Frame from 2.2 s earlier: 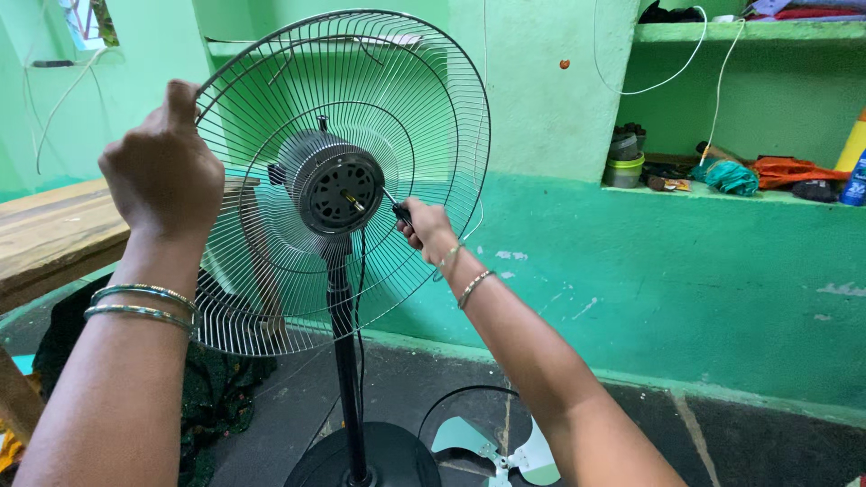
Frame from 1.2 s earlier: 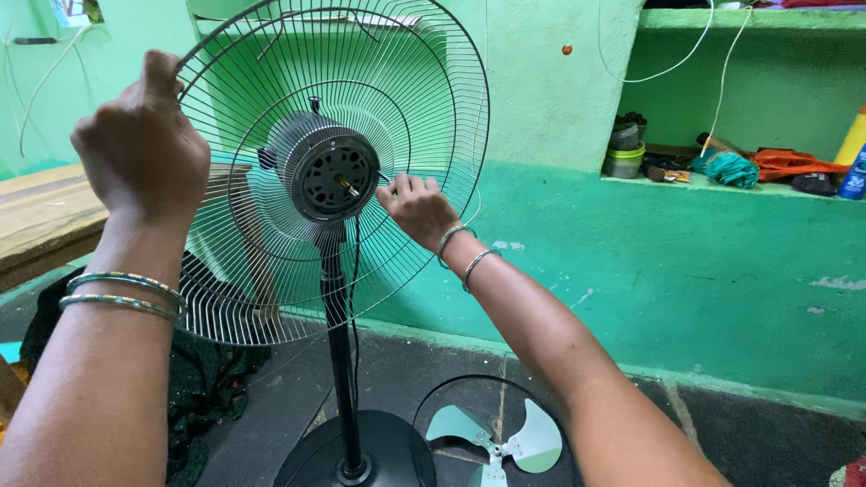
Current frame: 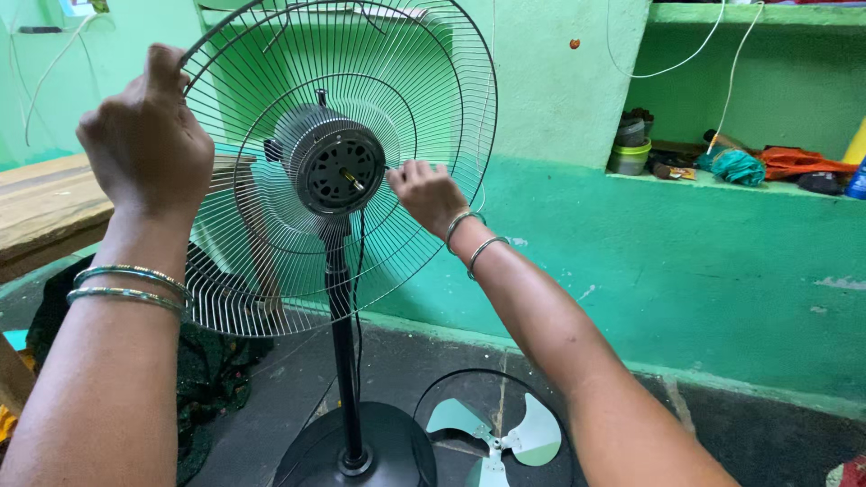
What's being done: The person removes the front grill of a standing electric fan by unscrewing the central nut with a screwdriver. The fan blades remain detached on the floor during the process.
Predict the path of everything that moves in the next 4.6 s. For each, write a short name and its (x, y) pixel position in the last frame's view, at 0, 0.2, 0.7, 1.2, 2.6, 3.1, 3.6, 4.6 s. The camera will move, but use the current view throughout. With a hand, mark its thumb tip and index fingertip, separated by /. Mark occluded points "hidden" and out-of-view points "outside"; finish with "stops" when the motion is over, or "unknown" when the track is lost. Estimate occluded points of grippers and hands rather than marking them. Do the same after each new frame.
black-handled screwdriver: (391, 170) (405, 188) (413, 175) (408, 160) (404, 193) stops
left hand: (168, 87)/(175, 63) (170, 96)/(177, 70) (147, 76)/(151, 20) (147, 34)/(174, 25) (132, 79)/(134, 28) (130, 85)/(136, 34) (125, 84)/(146, 59) (142, 83)/(137, 28)
right hand: (406, 180)/(405, 175) (398, 191)/(411, 187) (393, 164)/(407, 177) (386, 156)/(389, 174) (404, 211)/(402, 194) (397, 196)/(405, 181) (397, 189)/(405, 187) (415, 174)/(411, 199)

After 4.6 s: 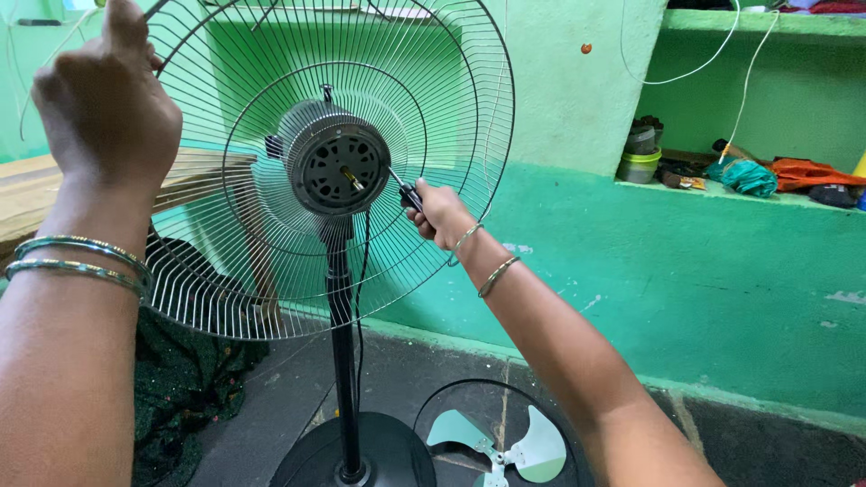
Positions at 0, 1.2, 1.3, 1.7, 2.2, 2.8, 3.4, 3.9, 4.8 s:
black-handled screwdriver: (407, 193) (397, 180) (400, 188) (387, 194) (393, 183) (398, 194) (407, 187) (399, 187) (398, 176)
left hand: (133, 67)/(130, 7) (126, 68)/(132, 45) (128, 71)/(131, 48) (122, 67)/(128, 57) (121, 71)/(130, 54) (125, 76)/(131, 64) (133, 82)/(135, 68) (118, 84)/(122, 64) (117, 96)/(122, 79)
right hand: (418, 174)/(413, 200) (406, 192)/(413, 184) (408, 198)/(418, 187) (390, 187)/(381, 204) (409, 201)/(413, 183) (398, 186)/(399, 193) (399, 193)/(412, 185) (396, 195)/(407, 207) (407, 194)/(414, 191)

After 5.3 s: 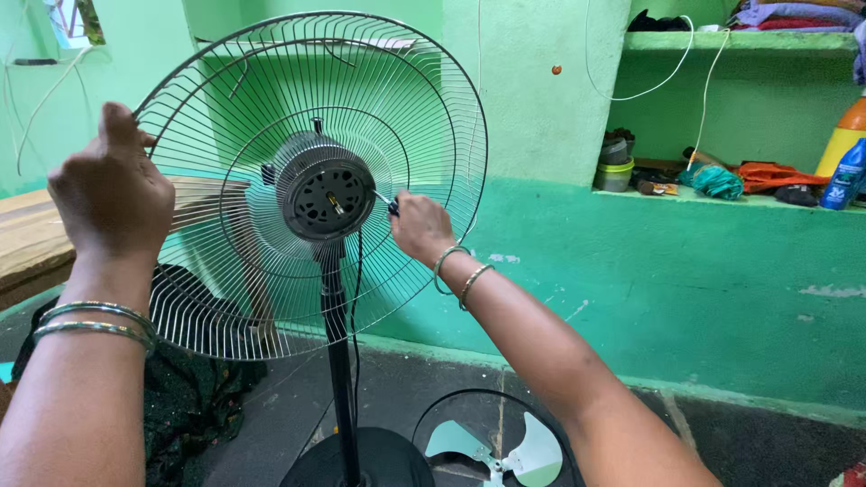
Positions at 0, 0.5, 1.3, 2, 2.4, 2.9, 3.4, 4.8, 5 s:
black-handled screwdriver: (391, 206) (390, 207) (405, 202) (401, 176) (404, 178) (403, 176) (402, 218) (390, 209) (391, 205)
left hand: (129, 146)/(128, 126) (129, 140)/(127, 122) (140, 141)/(126, 85) (118, 90)/(135, 80) (121, 91)/(132, 73) (105, 108)/(123, 85) (111, 108)/(109, 70) (122, 121)/(106, 105) (120, 126)/(103, 106)
right hand: (396, 215)/(402, 211) (387, 214)/(400, 218) (385, 200)/(392, 206) (379, 179)/(383, 193) (379, 178)/(382, 187) (379, 176)/(383, 187) (393, 229)/(408, 213) (388, 218)/(395, 203) (387, 209)/(396, 204)

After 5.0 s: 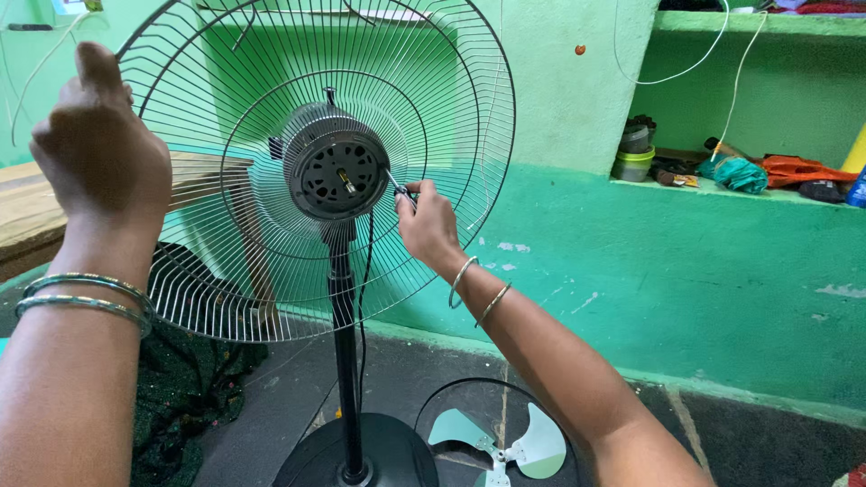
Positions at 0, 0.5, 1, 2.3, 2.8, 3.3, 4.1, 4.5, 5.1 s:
black-handled screwdriver: (402, 192) (394, 186) (393, 201) (397, 193) (389, 178) (391, 199) (410, 193) (437, 192) (370, 185)
left hand: (116, 99)/(96, 75) (108, 107)/(101, 90) (124, 118)/(111, 99) (124, 129)/(115, 115) (129, 132)/(117, 120) (134, 128)/(116, 116) (133, 144)/(123, 133) (136, 139)/(111, 99) (105, 51)/(109, 12)
right hand: (398, 197)/(408, 191) (398, 202)/(396, 191) (401, 189)/(386, 209) (398, 199)/(407, 192) (400, 198)/(396, 181) (398, 191)/(390, 204) (402, 199)/(408, 196) (425, 201)/(440, 199) (360, 201)/(372, 180)

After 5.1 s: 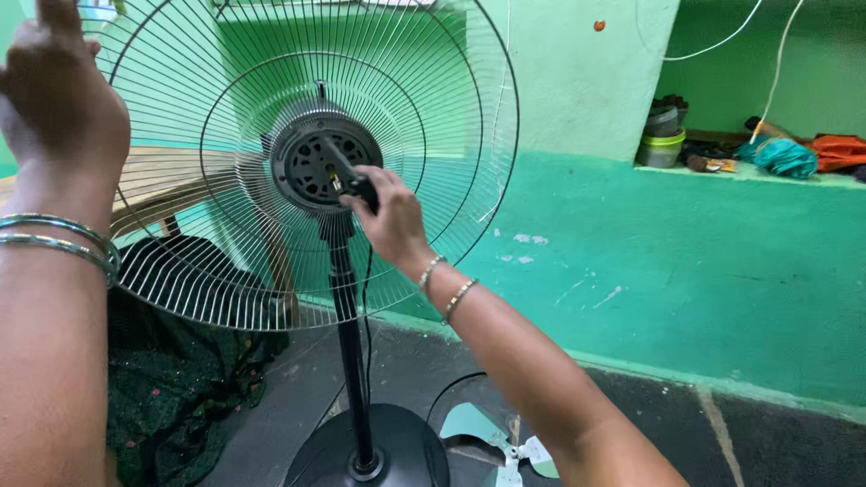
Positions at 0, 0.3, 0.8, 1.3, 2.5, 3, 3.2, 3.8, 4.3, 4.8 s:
black-handled screwdriver: (356, 183) (329, 186) (333, 186) (349, 200) (388, 186) (386, 191) (386, 190) (388, 198) (393, 191) (391, 201)
left hand: (71, 55)/(67, 14) (73, 83)/(47, 14) (255, 155)/(285, 115) (339, 195)/(342, 183) (353, 199)/(341, 179) (348, 197)/(338, 190) (343, 196)/(337, 186) (347, 189)/(339, 184) stops
right hand: (346, 200)/(359, 177) (329, 199)/(341, 189) (335, 201)/(346, 186) (342, 212)/(361, 202) (399, 206)/(395, 175) (385, 184)/(379, 199) (385, 198)/(392, 196) (394, 184)/(386, 209) (391, 201)/(408, 194) (398, 189)/(392, 201)

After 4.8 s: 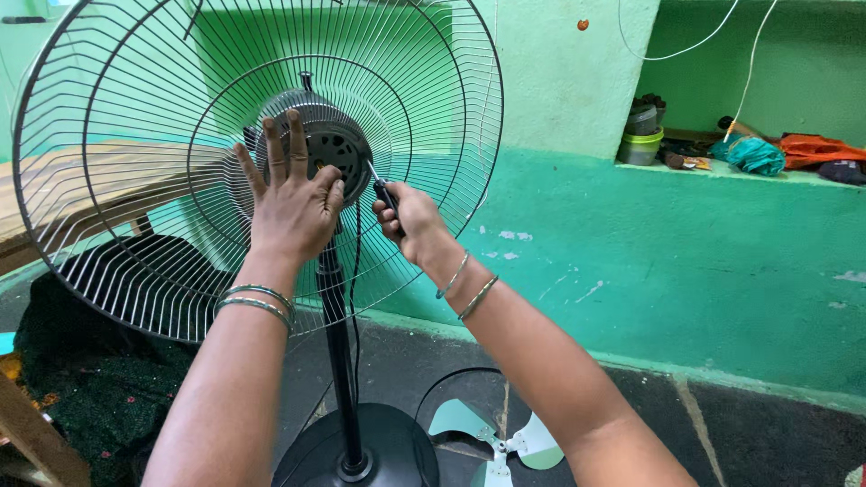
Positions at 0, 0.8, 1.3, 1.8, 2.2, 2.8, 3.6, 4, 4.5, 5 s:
black-handled screwdriver: (383, 193) (378, 178) (380, 188) (380, 184) (386, 185) (391, 184) (389, 184) (388, 197) (356, 185) (332, 181)
left hand: (341, 186)/(336, 177) (342, 186)/(335, 179) (342, 188)/(336, 182) (339, 198)/(334, 183) (337, 214)/(336, 175) (332, 219)/(337, 177) (322, 226)/(336, 174) (305, 234)/(312, 154) (288, 232)/(299, 174) (264, 194)/(293, 147)
right hand: (389, 181)/(384, 194) (383, 195)/(384, 184) (385, 185)/(380, 196) (384, 197)/(391, 194) (377, 185)/(384, 188) (391, 192)/(403, 177) (390, 190)/(399, 175) (376, 195)/(392, 191) (329, 188)/(346, 187) (327, 189)/(338, 173)

